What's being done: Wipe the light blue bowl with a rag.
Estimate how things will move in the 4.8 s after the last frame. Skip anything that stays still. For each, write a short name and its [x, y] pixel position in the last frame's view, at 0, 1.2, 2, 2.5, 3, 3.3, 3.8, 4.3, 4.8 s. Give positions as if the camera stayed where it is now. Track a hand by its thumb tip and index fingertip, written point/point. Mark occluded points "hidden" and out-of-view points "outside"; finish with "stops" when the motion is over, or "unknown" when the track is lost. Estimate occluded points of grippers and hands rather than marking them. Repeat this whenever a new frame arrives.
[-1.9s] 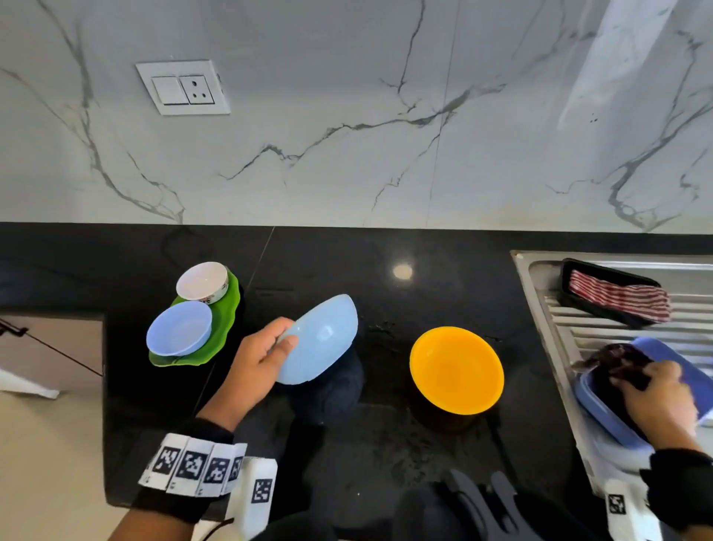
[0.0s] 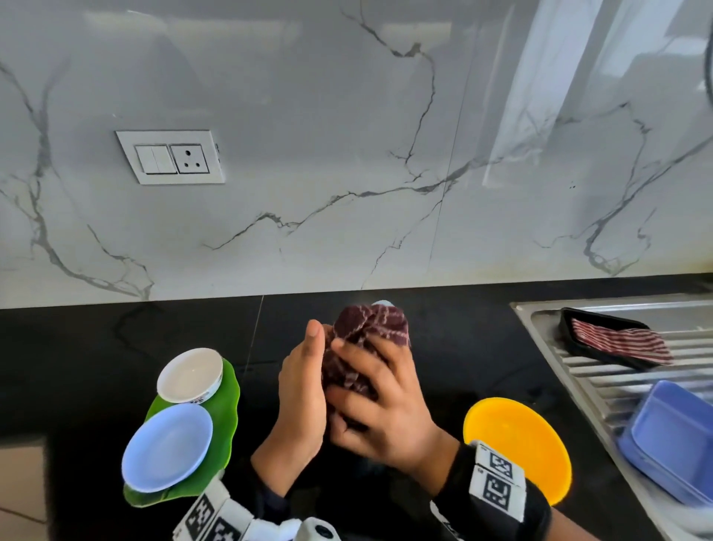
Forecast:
light blue bowl: [382, 306] [376, 316] [358, 338] [355, 338] [329, 347] [350, 351] [334, 345] [338, 339] [335, 350]
dark maroon checked rag: [365, 346] [427, 374] [423, 384] [426, 393] [382, 330] [333, 324] [330, 365] [333, 359] [361, 338]
left hand: [324, 324]/[359, 345] [404, 346]/[391, 358] [384, 385]/[361, 391] [310, 350]/[285, 295] [306, 334]/[313, 318] [307, 327]/[314, 304] [295, 326]/[292, 302] [281, 323]/[305, 309] [308, 329]/[313, 306]
right hand: [331, 398]/[327, 379] [413, 321]/[381, 323] [433, 325]/[379, 339] [384, 377]/[386, 351] [373, 357]/[376, 311] [332, 357]/[315, 320] [327, 400]/[320, 339] [337, 358]/[338, 322] [353, 373]/[371, 323]

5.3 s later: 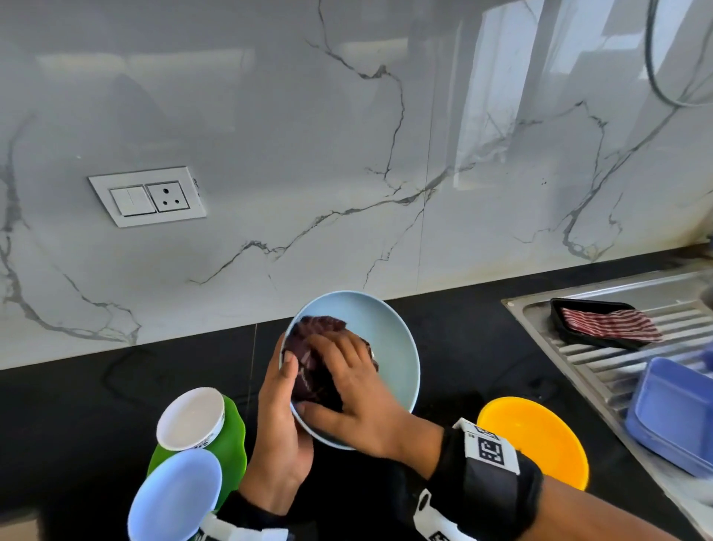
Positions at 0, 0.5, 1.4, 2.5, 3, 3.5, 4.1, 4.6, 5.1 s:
light blue bowl: [354, 368] [329, 360] [356, 417] [331, 378] [345, 379] [347, 373] [352, 371] [343, 376] [333, 366]
dark maroon checked rag: [320, 359] [319, 424] [324, 343] [329, 437] [304, 377] [332, 322] [326, 341] [328, 359] [332, 346]
left hand: [305, 355]/[312, 332] [280, 359]/[301, 340] [267, 347]/[333, 342] [298, 377]/[281, 325] [287, 361]/[303, 328] [295, 352]/[292, 320] [304, 351]/[303, 316] [291, 354]/[297, 321] [281, 340]/[289, 311]
right hand: [298, 404]/[309, 337] [317, 461]/[297, 405] [310, 384]/[300, 392] [339, 479]/[319, 411] [274, 407]/[284, 352] [311, 347]/[326, 308] [318, 371]/[310, 336] [339, 375]/[331, 347] [337, 368]/[329, 339]

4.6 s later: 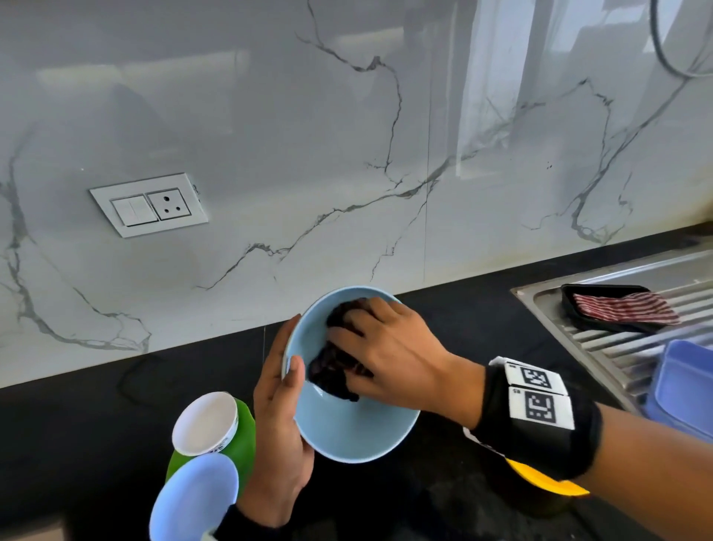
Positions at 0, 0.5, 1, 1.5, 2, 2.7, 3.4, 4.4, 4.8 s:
light blue bowl: [352, 377] [342, 367] [331, 387] [365, 401] [379, 434] [378, 402] [399, 413] [539, 415] [576, 460]
dark maroon checked rag: [336, 359] [341, 346] [332, 435] [357, 302] [349, 336] [342, 420] [388, 454] [573, 352] [560, 382]
left hand: [299, 357]/[304, 323] [288, 344]/[295, 313] [274, 358]/[276, 335] [302, 358]/[323, 326] [318, 371]/[359, 352] [322, 355]/[347, 343] [356, 396]/[341, 368] [520, 392]/[476, 416] [572, 429]/[538, 398]
right hand: [349, 375]/[339, 347] [347, 368]/[337, 339] [342, 464]/[319, 435] [333, 355]/[350, 360] [345, 390]/[347, 395] [343, 422]/[311, 391] [389, 508]/[356, 421] [590, 395]/[549, 316] [549, 440]/[531, 361]

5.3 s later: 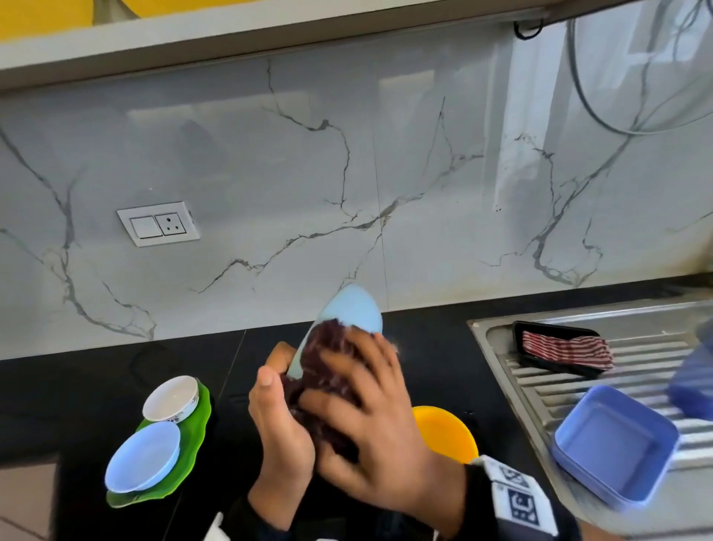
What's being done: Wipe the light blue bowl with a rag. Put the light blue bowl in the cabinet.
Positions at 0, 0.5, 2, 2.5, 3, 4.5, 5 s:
light blue bowl: [343, 323] [340, 346] [309, 364] [353, 368] [344, 371] [351, 355] hidden
dark maroon checked rag: [329, 382] [380, 301] [385, 324] [303, 366] [335, 442] [328, 430] hidden
left hand: [277, 364]/[321, 370] [320, 347]/[311, 386] [270, 380]/[287, 348] [276, 362]/[317, 346] [304, 371]/[333, 360] [301, 350]/[327, 341] unknown
right hand: [309, 434]/[301, 390] [378, 275]/[358, 266] [359, 353]/[391, 296] [280, 376]/[299, 322] [352, 464]/[301, 407] [320, 432]/[304, 410] unknown

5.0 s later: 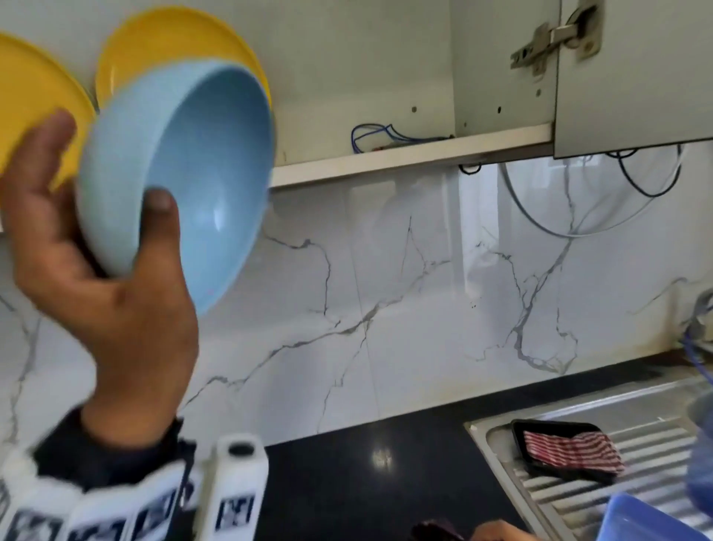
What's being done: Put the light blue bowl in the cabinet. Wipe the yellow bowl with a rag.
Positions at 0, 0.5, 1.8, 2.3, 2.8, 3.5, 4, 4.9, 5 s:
dark maroon checked rag: hidden hidden hidden outside outside outside [207, 536] [265, 529] [279, 519]
yellow bowl: outside outside outside outside outside outside outside outside [71, 534]

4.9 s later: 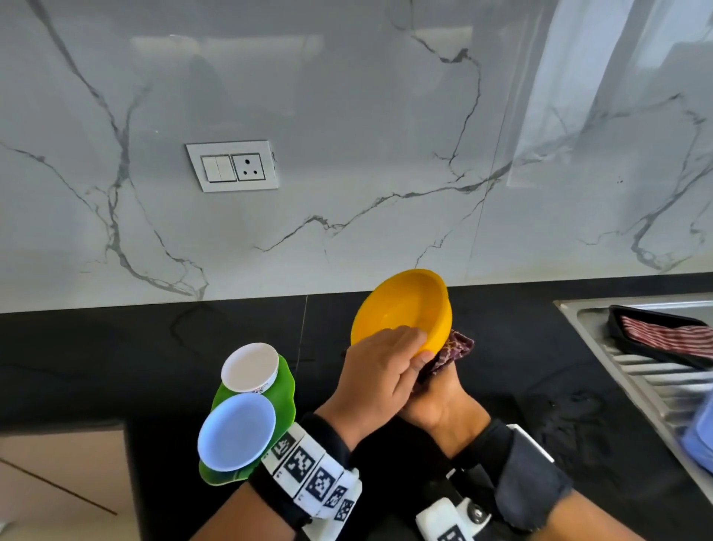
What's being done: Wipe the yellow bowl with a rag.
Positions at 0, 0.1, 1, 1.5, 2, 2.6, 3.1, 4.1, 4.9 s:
dark maroon checked rag: [448, 352] [455, 347] [417, 391] [393, 356] [344, 367] [352, 373] [352, 368] [374, 389] [366, 340]
yellow bowl: [402, 315] [397, 316] [346, 365] [340, 367] [343, 361] [351, 356] [350, 350] [357, 332] [362, 334]
left hand: [430, 344]/[421, 347] [437, 355]/[425, 354] [266, 309]/[312, 295] [303, 354]/[353, 340] [316, 359]/[360, 343] [333, 354]/[363, 329] [334, 339]/[352, 318] [346, 332]/[360, 310] [346, 320]/[357, 308]
right hand: [399, 329]/[387, 344] [429, 317]/[412, 338] [382, 392]/[390, 353] [385, 388]/[385, 313] [343, 397]/[339, 348] [355, 417]/[344, 355] [350, 399]/[338, 351] [357, 391]/[337, 362] [341, 358]/[331, 323]

